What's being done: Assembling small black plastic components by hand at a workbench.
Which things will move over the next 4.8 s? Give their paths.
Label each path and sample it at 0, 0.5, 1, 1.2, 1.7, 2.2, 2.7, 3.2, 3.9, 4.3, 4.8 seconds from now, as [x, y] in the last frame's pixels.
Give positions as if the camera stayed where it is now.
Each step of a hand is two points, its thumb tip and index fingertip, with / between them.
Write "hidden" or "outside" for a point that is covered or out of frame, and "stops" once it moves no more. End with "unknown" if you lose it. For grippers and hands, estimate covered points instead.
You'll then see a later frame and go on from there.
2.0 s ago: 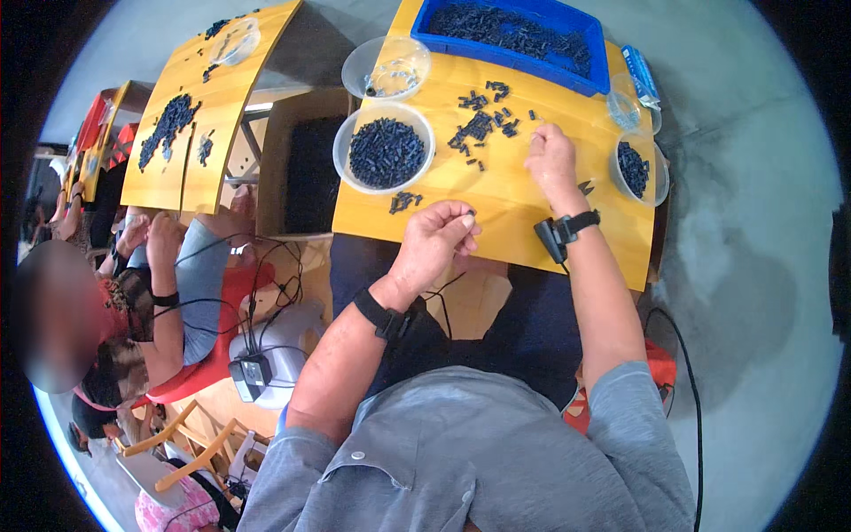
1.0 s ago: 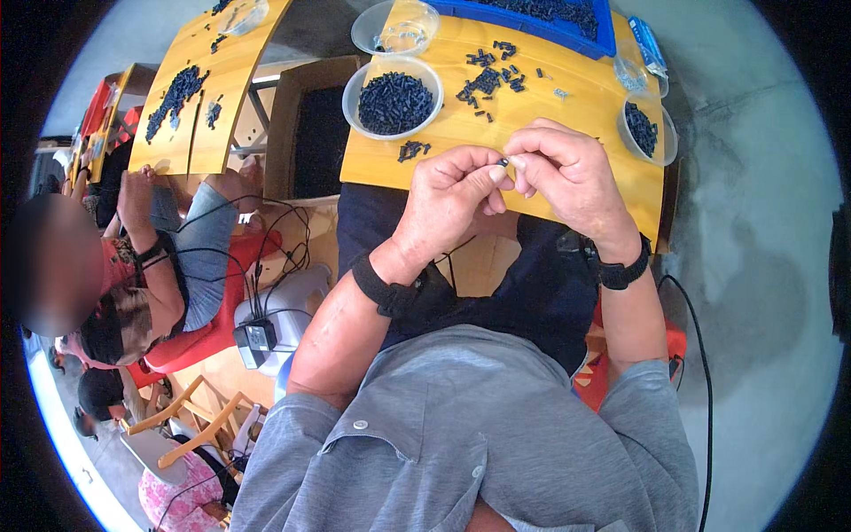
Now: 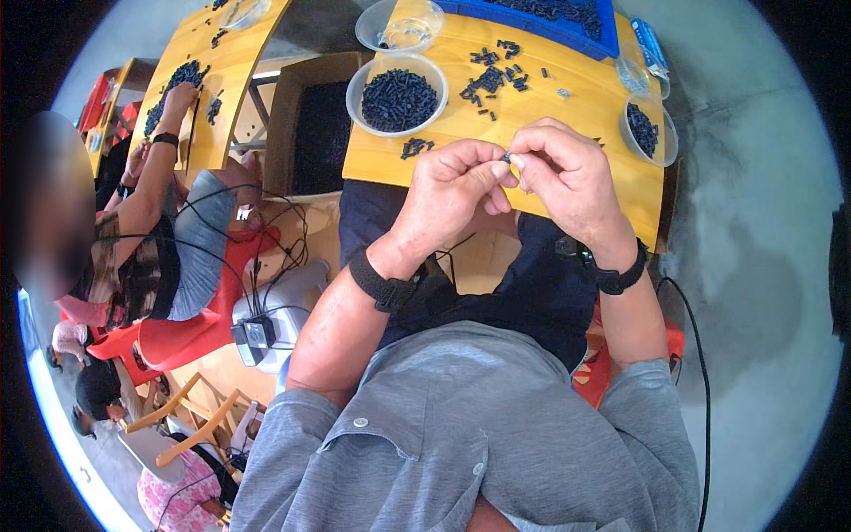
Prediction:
small black plastic housing: [505, 157] [506, 168] [507, 177] [498, 171] [500, 156] [504, 153] [502, 153] [505, 159] [514, 154] [514, 142] [518, 148]
small black plastic insert: [493, 116] [493, 116] [493, 116] [493, 116] [510, 116] [512, 141] [504, 146] [507, 153] [515, 150] [518, 132] [519, 141]
left hand: [501, 165]/[511, 162] [502, 169]/[513, 171] [501, 182]/[507, 184] [494, 177]/[500, 176] [496, 164]/[504, 158] [499, 162]/[508, 155] [495, 161]/[507, 154] [497, 164]/[511, 166] [508, 159]/[521, 159] [510, 147]/[521, 150] [515, 151]/[524, 157]
right hand: [523, 159]/[520, 156] [521, 168]/[521, 166] [513, 132]/[517, 134] [498, 122]/[510, 123] [517, 119]/[515, 119] [529, 143]/[517, 134] [518, 148]/[512, 141] [521, 151]/[516, 148] [530, 152]/[519, 146] [541, 131]/[533, 118] [528, 130]/[521, 135]

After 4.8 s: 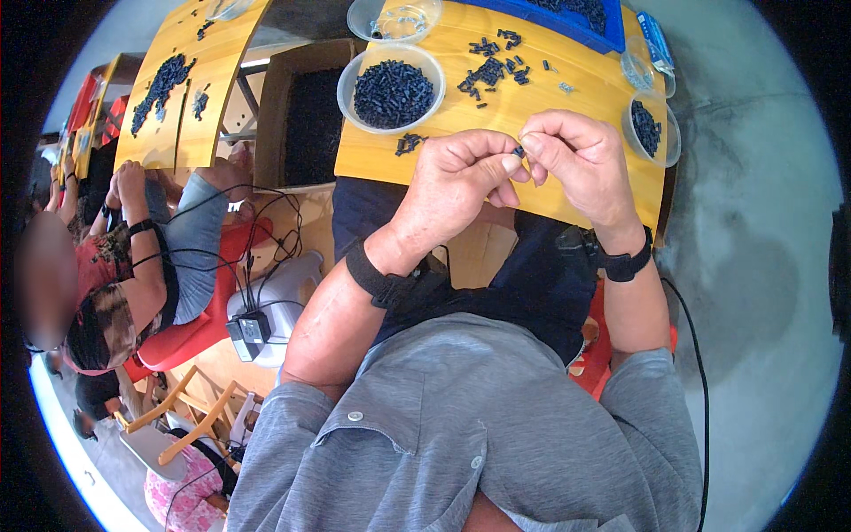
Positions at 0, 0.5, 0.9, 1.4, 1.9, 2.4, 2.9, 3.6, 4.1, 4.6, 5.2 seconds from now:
small black plastic housing: [547, 64] [547, 64] [547, 64] [547, 64] [547, 64] [547, 64] [547, 64] [545, 63] [514, 123] [505, 121] [503, 136]
left hand: [515, 156]/[524, 163] [516, 151]/[526, 152] [517, 156]/[526, 150] [525, 168]/[531, 182] [511, 167]/[527, 163] [489, 164]/[490, 152] [473, 152]/[474, 152] [474, 149]/[476, 144] [517, 136]/[515, 123] [501, 128]/[514, 133] [494, 142]/[503, 145]
right hand: [530, 136]/[522, 140] [535, 124]/[525, 131] [549, 112]/[513, 163] [533, 125]/[531, 190] [506, 138]/[516, 181] [626, 112]/[626, 130] [586, 72]/[588, 77] [547, 58]/[547, 64] [525, 111]/[520, 120] [528, 127]/[518, 123] [512, 141]/[507, 134]

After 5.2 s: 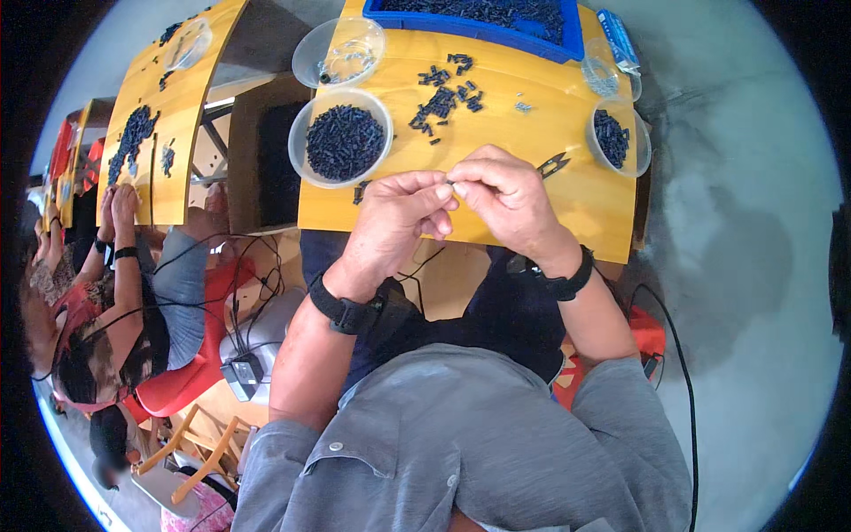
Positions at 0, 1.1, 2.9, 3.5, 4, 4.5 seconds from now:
small black plastic housing: [449, 184] [451, 188] [468, 225] [470, 214] [466, 209] [459, 208]
left hand: [443, 187]/[453, 189] [447, 196]/[453, 196] [465, 226]/[475, 214] [467, 216]/[476, 213] [463, 210]/[473, 206] [461, 227]/[468, 226]
right hand: [461, 185]/[455, 178] [528, 89]/[528, 84] [490, 221]/[483, 210] [488, 212]/[477, 205] [483, 208]/[479, 203] [483, 230]/[468, 224]

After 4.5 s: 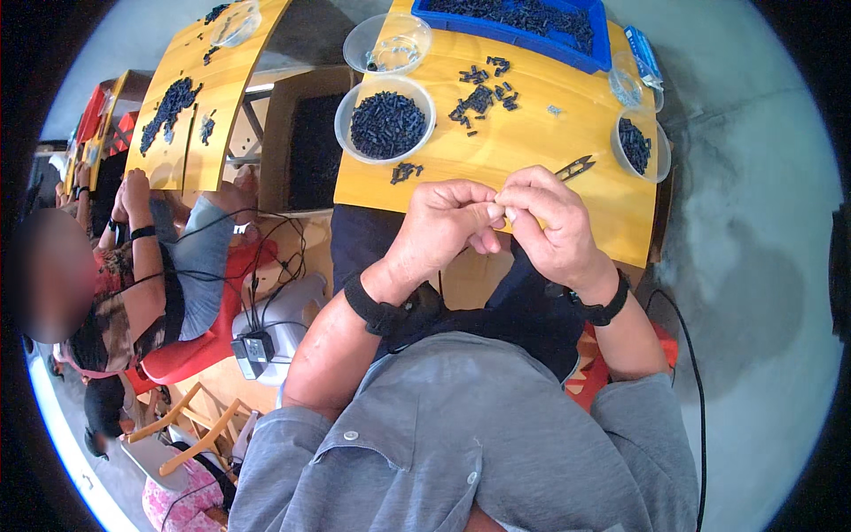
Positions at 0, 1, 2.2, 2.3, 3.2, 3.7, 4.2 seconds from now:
small black plastic insert: hidden [488, 115] [499, 176] [499, 175] [489, 171] [488, 169] hidden
left hand: [495, 206]/[502, 206] [484, 197]/[489, 196] [487, 196]/[498, 182] [488, 196]/[497, 182] [488, 187]/[493, 179] [488, 179]/[495, 180] [486, 176]/[495, 174]
right hand: [517, 207]/[504, 199] [497, 123]/[494, 120] [514, 177]/[505, 171] [514, 178]/[505, 171] [499, 163]/[498, 170] [498, 159]/[495, 163] [499, 155]/[494, 166]

